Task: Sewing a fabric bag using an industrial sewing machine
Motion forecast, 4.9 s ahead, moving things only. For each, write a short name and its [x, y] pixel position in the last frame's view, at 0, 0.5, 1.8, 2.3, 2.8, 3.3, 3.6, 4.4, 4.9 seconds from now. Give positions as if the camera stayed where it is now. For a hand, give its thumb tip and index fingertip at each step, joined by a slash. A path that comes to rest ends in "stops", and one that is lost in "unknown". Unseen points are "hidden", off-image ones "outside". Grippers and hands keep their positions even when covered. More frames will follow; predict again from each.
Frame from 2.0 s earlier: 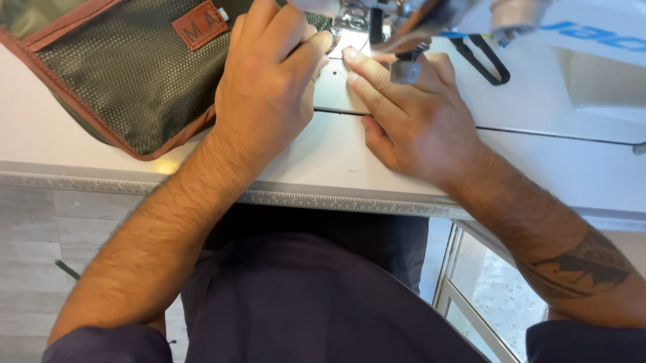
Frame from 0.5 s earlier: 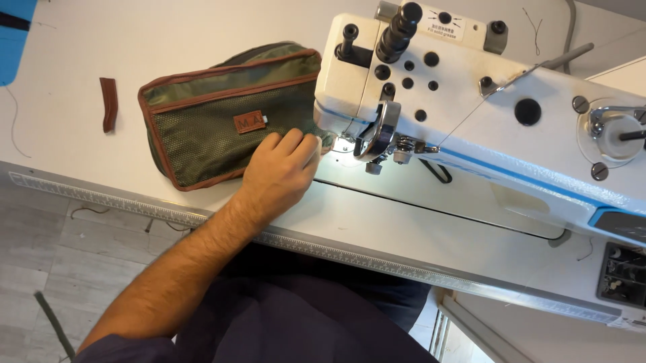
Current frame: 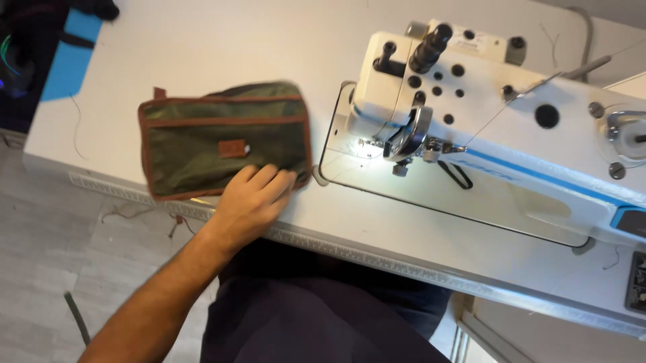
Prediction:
green mesh pouch with brown trim: [224, 141] [200, 144] [197, 147] [202, 155] [200, 155] [209, 179] [216, 160] [229, 138] [229, 138]
black thread snips: [456, 174] [451, 173] [317, 165] [422, 185] [432, 186] stops
left hand: [295, 181]/[289, 186] [304, 171]/[304, 165] [311, 155]/[301, 154] [279, 184]/[260, 162] [197, 168]/[194, 166] [197, 142]/[187, 137] [213, 140]/[195, 126] [237, 212]/[227, 201] [246, 206]/[245, 211]

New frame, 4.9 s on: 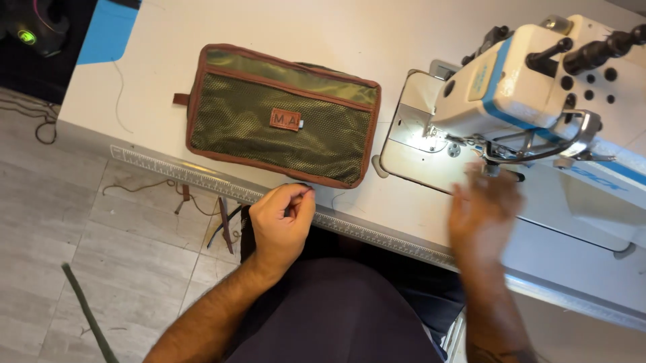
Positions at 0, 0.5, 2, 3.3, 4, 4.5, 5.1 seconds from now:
green mesh pouch with brown trim: [284, 115] [284, 115] [285, 110] [268, 104] [250, 160] [286, 184] [272, 137]
black thread snips: [508, 175] [476, 198] [341, 181] hidden [478, 198] stops
left hand: [311, 189]/[309, 194] [302, 200]/[303, 204] [295, 177]/[304, 177] [270, 179]/[247, 206] [254, 100]/[235, 105] [272, 161]/[279, 89] [338, 117]/[355, 121]
right hand: [454, 178]/[463, 172] [475, 206]/[473, 196] [333, 179]/[352, 172] [425, 209]/[439, 193] [269, 147]/[301, 156] [333, 155]/[323, 160] [378, 180]/[376, 173]

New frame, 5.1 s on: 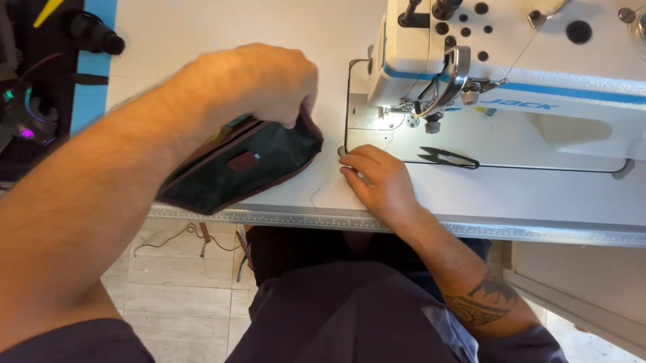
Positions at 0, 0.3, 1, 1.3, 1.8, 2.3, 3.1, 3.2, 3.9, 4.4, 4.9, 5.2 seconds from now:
green mesh pouch with brown trim: [247, 156] [268, 148] [239, 115] [231, 125] [238, 132] [237, 146] [253, 147] [254, 149] [256, 145] [230, 145] [231, 148] [234, 150]
left hand: [284, 120]/[305, 120] [305, 115]/[330, 118] [289, 182]/[277, 175] [271, 157]/[264, 157] [242, 162]/[257, 164] [251, 173]/[264, 184] [247, 179]/[269, 195] [248, 180]/[269, 198] [282, 175]/[290, 180] [288, 172]/[290, 178] [286, 169]/[289, 177] [291, 171]/[293, 172]
right hand: [344, 168]/[340, 162] [335, 158]/[329, 153] [308, 155]/[312, 155] [301, 153]/[308, 153] [294, 159]/[300, 157] [298, 162]/[305, 164] [303, 158]/[304, 168] [302, 161]/[305, 169] [309, 179]/[310, 179] [316, 186]/[315, 182] [317, 175]/[313, 172] [313, 164]/[314, 176]

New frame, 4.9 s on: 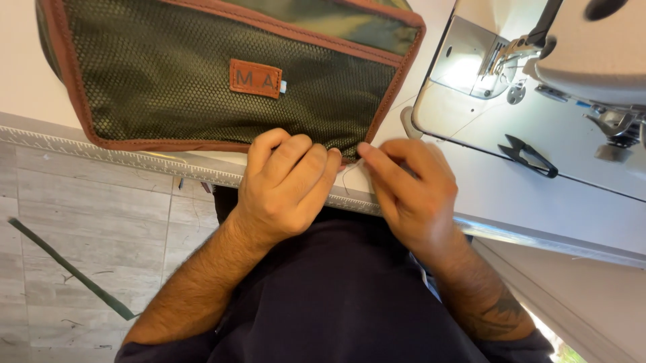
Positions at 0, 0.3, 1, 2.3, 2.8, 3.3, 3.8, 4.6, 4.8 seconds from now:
green mesh pouch with brown trim: [232, 73] [238, 78] [248, 74] [243, 55] [286, 72] [298, 118] [330, 172] [325, 193] [320, 181]
left hand: [338, 148]/[335, 158] [348, 158]/[343, 151] [348, 152]/[330, 168] [347, 158]/[340, 158] [391, 156]/[383, 171] [408, 175]/[401, 183] [401, 145]/[473, 57] [375, 127]/[417, 101] [367, 119]/[405, 91]
right hand: [371, 157]/[366, 150] [373, 141]/[367, 156] [363, 171]/[370, 171] [363, 187]/[364, 171] [420, 147]/[408, 141] [405, 139]/[410, 140] [416, 151]/[423, 153] [463, 96]/[450, 117] [492, 122]/[488, 142]

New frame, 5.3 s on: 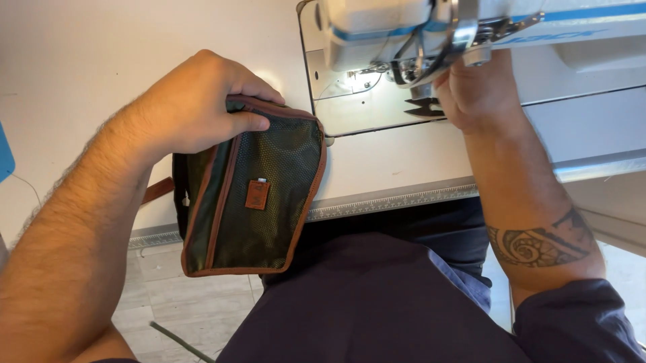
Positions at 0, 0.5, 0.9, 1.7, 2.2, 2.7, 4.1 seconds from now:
green mesh pouch with brown trim: [247, 190] [246, 178] [251, 174] [267, 161] [276, 171] [277, 172] [283, 185]
left hand: [265, 125]/[282, 107] [260, 120]/[284, 96] [272, 113]/[294, 92] [325, 169]/[318, 140] [334, 175]/[328, 160] [332, 169]/[338, 152] [331, 105]/[331, 105]
right hand: [428, 29]/[422, 21] [459, 27]/outside [429, 68]/[472, 107] [354, 116]/[349, 123] [358, 109]/[353, 127] [359, 118]/[356, 131] [362, 132]/[356, 133]

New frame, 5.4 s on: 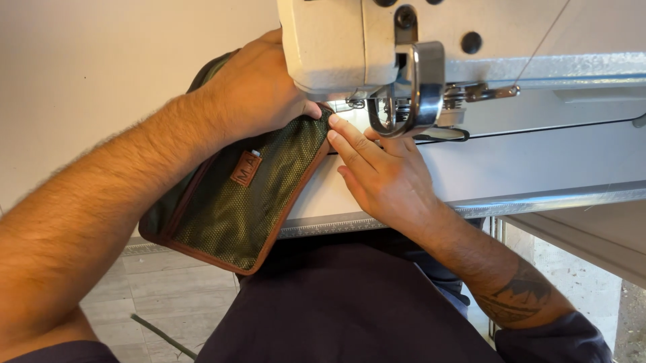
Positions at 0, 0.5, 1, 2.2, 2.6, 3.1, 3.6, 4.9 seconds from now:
green mesh pouch with brown trim: [237, 166] [227, 153] [206, 88] [208, 79] [203, 80] [206, 81] [205, 83] [195, 85]
left hand: [319, 116]/[315, 82] [327, 180]/[314, 109] [294, 145]/[316, 110] [302, 120]/[328, 103] [303, 121]/[327, 104] [310, 119]/[322, 104] [305, 118]/[321, 105] [332, 112]/[335, 97]
right hand: [342, 160]/[333, 134] [343, 165]/[334, 134] [343, 165]/[337, 130] [352, 153]/[353, 124] [349, 160]/[346, 118] [349, 156]/[342, 116] [353, 159]/[339, 113] [353, 155]/[339, 119]

